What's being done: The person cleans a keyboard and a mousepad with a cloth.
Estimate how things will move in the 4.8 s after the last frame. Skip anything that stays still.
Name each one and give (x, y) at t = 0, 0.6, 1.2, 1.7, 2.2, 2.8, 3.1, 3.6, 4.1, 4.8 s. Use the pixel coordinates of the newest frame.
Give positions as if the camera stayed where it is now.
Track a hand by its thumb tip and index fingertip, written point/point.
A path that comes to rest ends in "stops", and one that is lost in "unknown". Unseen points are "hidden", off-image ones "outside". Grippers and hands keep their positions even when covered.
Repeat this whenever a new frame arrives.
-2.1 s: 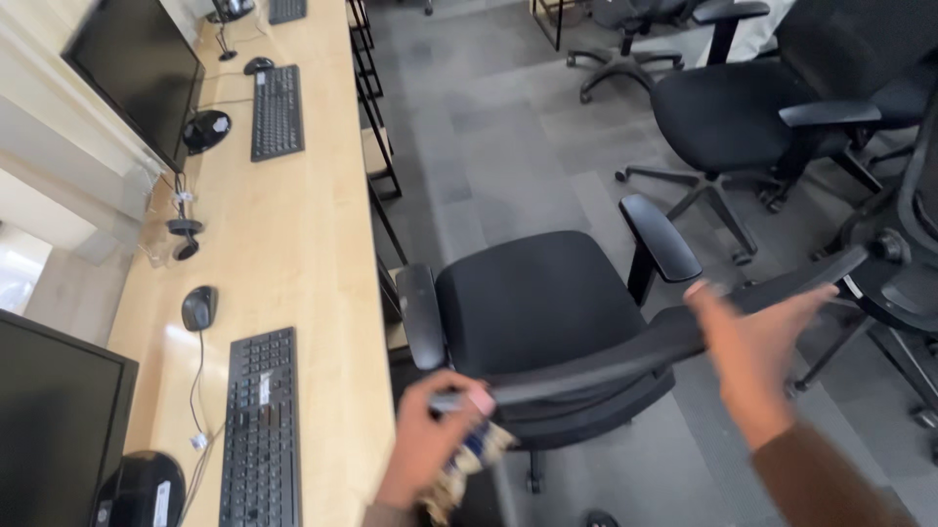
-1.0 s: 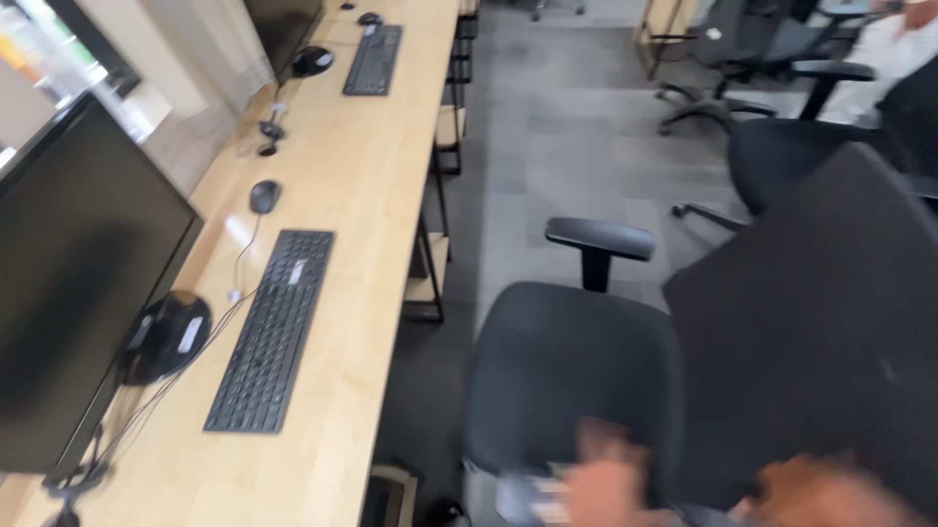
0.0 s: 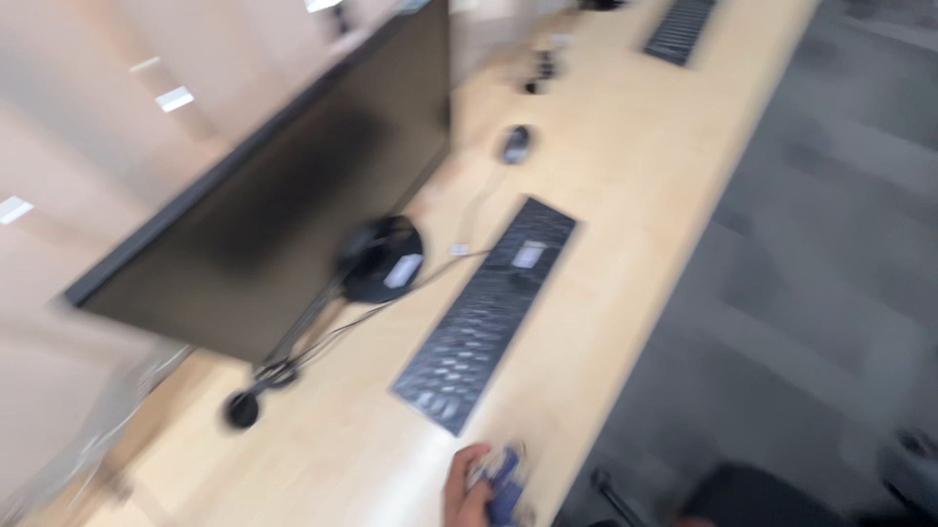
blue and beige patterned cloth: (503, 483) (424, 359) (382, 356) (427, 359) (370, 378) (400, 367) (437, 399) (431, 380) (460, 373) (487, 410)
left hand: (489, 491)/(490, 450) (428, 447)/(335, 411) (439, 415)/(342, 389) (456, 426)/(360, 398) (452, 434)/(367, 397) (488, 438)/(420, 371) (436, 416)/(432, 366) (448, 376)/(399, 343) (474, 370)/(414, 355) (496, 403)/(447, 390)
right hand: (642, 479)/(624, 442) (414, 424)/(416, 375) (396, 384)/(375, 356) (436, 376)/(423, 338) (400, 428)/(377, 392) (442, 419)/(414, 388) (457, 410)/(443, 348) (474, 399)/(432, 357) (475, 368)/(458, 344) (519, 395)/(503, 353)

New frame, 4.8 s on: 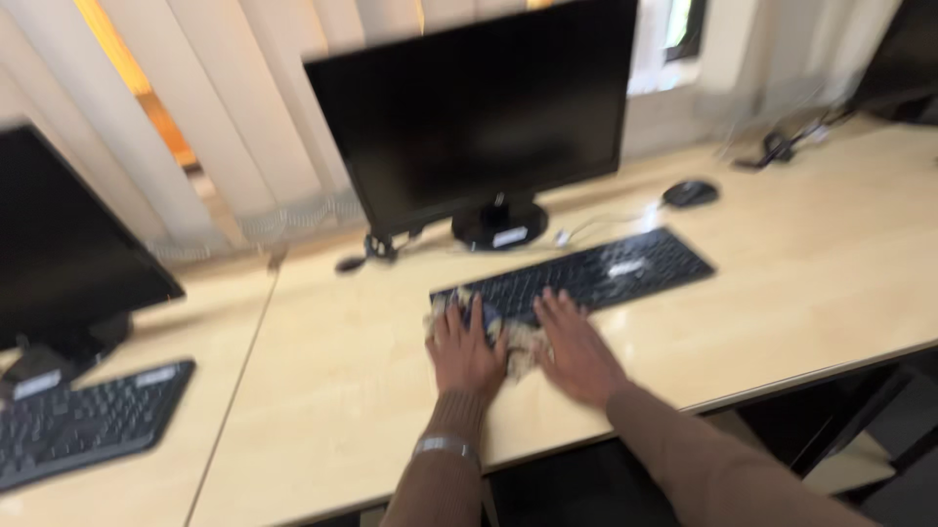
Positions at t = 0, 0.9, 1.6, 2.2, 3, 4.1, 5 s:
blue and beige patterned cloth: (495, 331) (510, 361) (495, 305) (495, 275) (572, 271) (538, 276) (512, 281)
left hand: (504, 326)/(473, 292) (496, 370)/(489, 348) (502, 315)/(492, 290) (517, 337)/(469, 252) (491, 333)/(419, 274) (517, 345)/(439, 270) (534, 335)/(449, 280)
right hand: (534, 342)/(542, 298) (577, 387)/(578, 347) (535, 326)/(540, 283) (489, 314)/(484, 285) (573, 297)/(582, 259) (537, 284)/(546, 249) (513, 303)/(510, 267)

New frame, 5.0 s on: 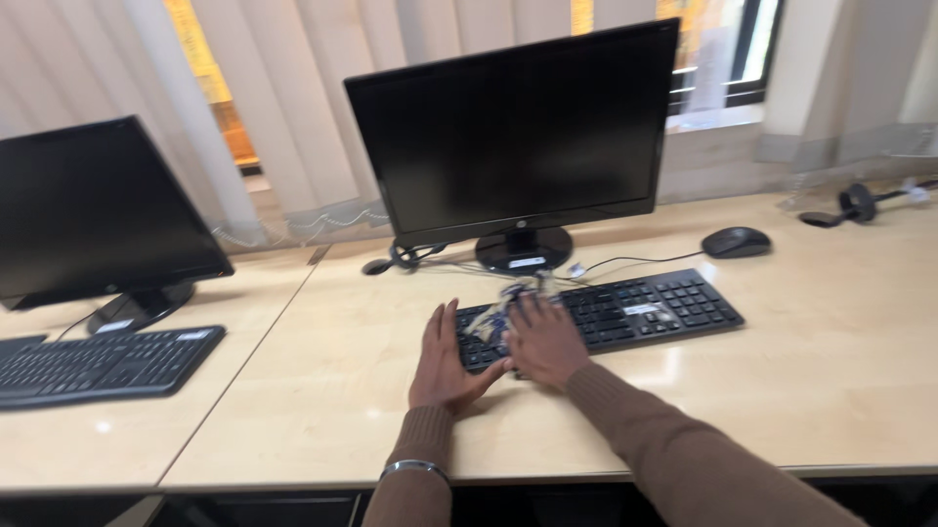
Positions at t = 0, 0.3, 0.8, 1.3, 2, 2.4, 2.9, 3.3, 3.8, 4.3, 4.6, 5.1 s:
blue and beige patterned cloth: (510, 313) (499, 355) (440, 337) (451, 341) (463, 334) (440, 346) (487, 333) (510, 337) (453, 356) (450, 327) (455, 345) (477, 345)
left hand: (513, 364)/(450, 302) (505, 330)/(486, 297) (511, 349)/(480, 300) (518, 359)/(494, 307) (554, 335)/(517, 290) (494, 354)/(476, 304) (563, 324)/(539, 292) (557, 351)/(544, 308) (489, 361)/(450, 325) (496, 327)/(445, 292) (505, 363)/(454, 313) (520, 354)/(517, 314)
right hand: (505, 333)/(513, 301) (501, 312)/(491, 299) (564, 336)/(580, 305) (544, 359)/(572, 306) (567, 347)/(582, 303) (568, 350)/(578, 309) (573, 340)/(589, 291) (579, 339)/(595, 299) (556, 352)/(579, 302) (552, 348)/(574, 304) (550, 349)/(574, 306) (559, 348)/(571, 304)

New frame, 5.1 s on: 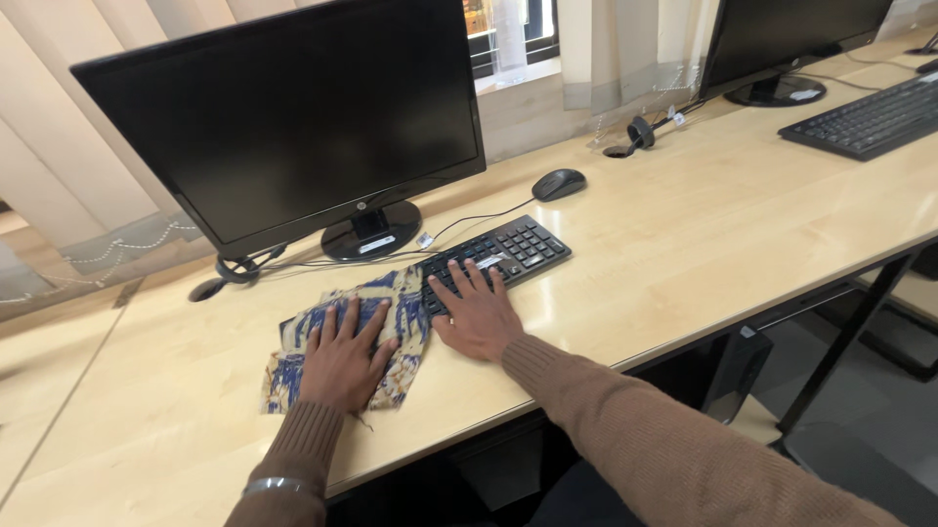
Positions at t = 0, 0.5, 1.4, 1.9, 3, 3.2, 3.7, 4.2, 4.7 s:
blue and beige patterned cloth: (349, 344) (390, 318) (492, 294) (497, 285) (507, 270) (523, 283) (507, 271) (541, 269) (503, 268)
left hand: (396, 339)/(383, 300) (453, 321)/(445, 277) (443, 340)/(394, 267) (424, 332)/(363, 279) (418, 325)/(358, 270) (421, 321)/(358, 264) (423, 323)/(367, 269) (433, 314)/(372, 260) (430, 331)/(366, 271)
right hand: (433, 320)/(434, 274) (443, 315)/(448, 258) (433, 299)/(438, 268) (451, 292)/(449, 261) (453, 272)/(468, 239) (471, 301)/(483, 262) (446, 278)/(468, 243) (496, 266)/(504, 239) (460, 270)/(454, 251)

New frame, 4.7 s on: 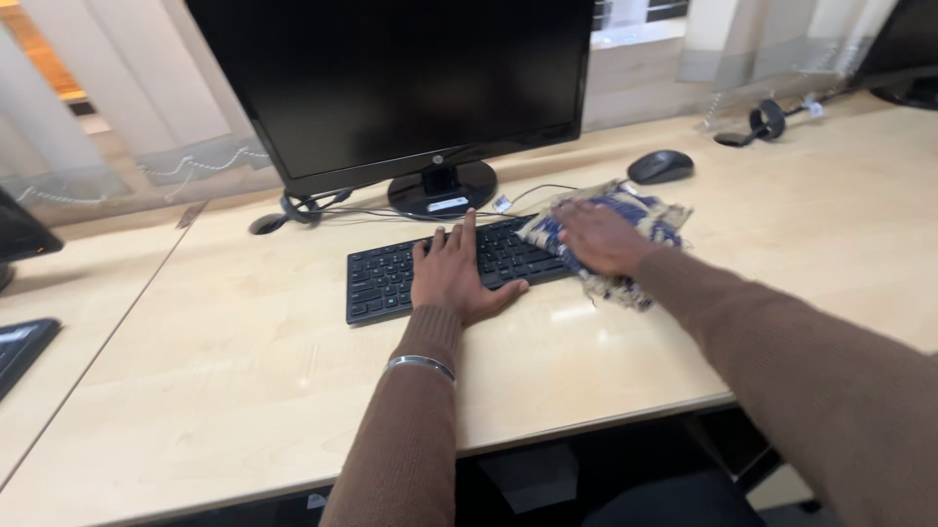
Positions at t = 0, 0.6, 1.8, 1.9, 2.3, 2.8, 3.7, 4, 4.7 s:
blue and beige patterned cloth: (610, 237) (554, 258) (389, 289) (383, 292) (376, 301) (393, 287) (462, 283) (527, 256) (457, 291)
left hand: (526, 291)/(466, 213) (529, 320)/(467, 211) (431, 297)/(400, 252) (410, 297)/(375, 249) (418, 320)/(365, 268) (430, 287)/(391, 241) (518, 286)/(493, 239) (588, 264)/(574, 219) (513, 294)/(465, 246)
right hand: (561, 231)/(556, 209) (499, 263)/(496, 228) (562, 268)/(565, 232) (559, 269)/(563, 232) (552, 273)/(555, 237) (559, 280)/(561, 241) (568, 287)/(563, 246) (583, 292)/(592, 219) (581, 266)/(588, 238)

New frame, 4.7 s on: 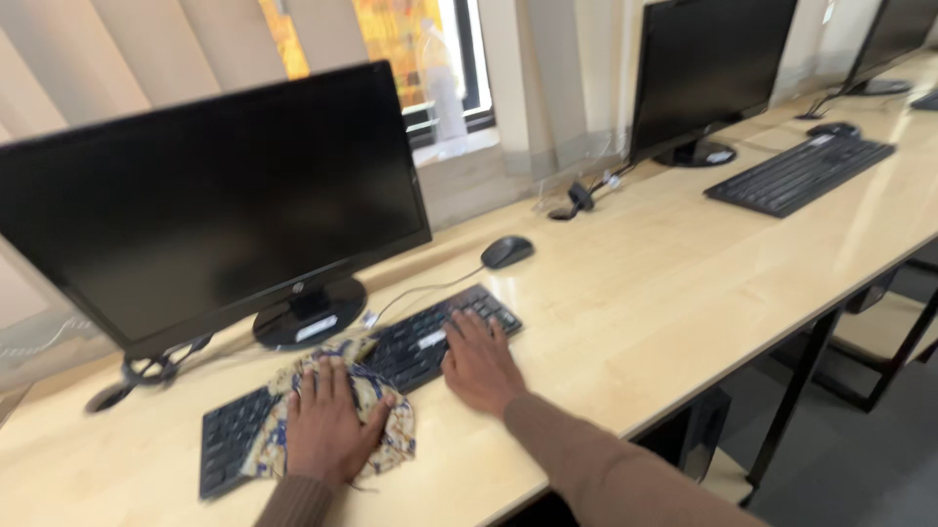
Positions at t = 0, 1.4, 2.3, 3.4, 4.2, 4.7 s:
blue and beige patterned cloth: (333, 413) (401, 356) (444, 327) (397, 370) (373, 372) (214, 428)
left hand: (389, 399)/(335, 363) (459, 360)/(428, 309) (488, 360)/(480, 309) (343, 430)/(263, 398) (330, 420)/(243, 380) (243, 407)/(174, 408)
right hand: (448, 353)/(450, 325) (453, 354)/(456, 296) (477, 334)/(493, 290) (394, 383)/(397, 338) (346, 383)/(376, 328) (218, 470)/(213, 450)

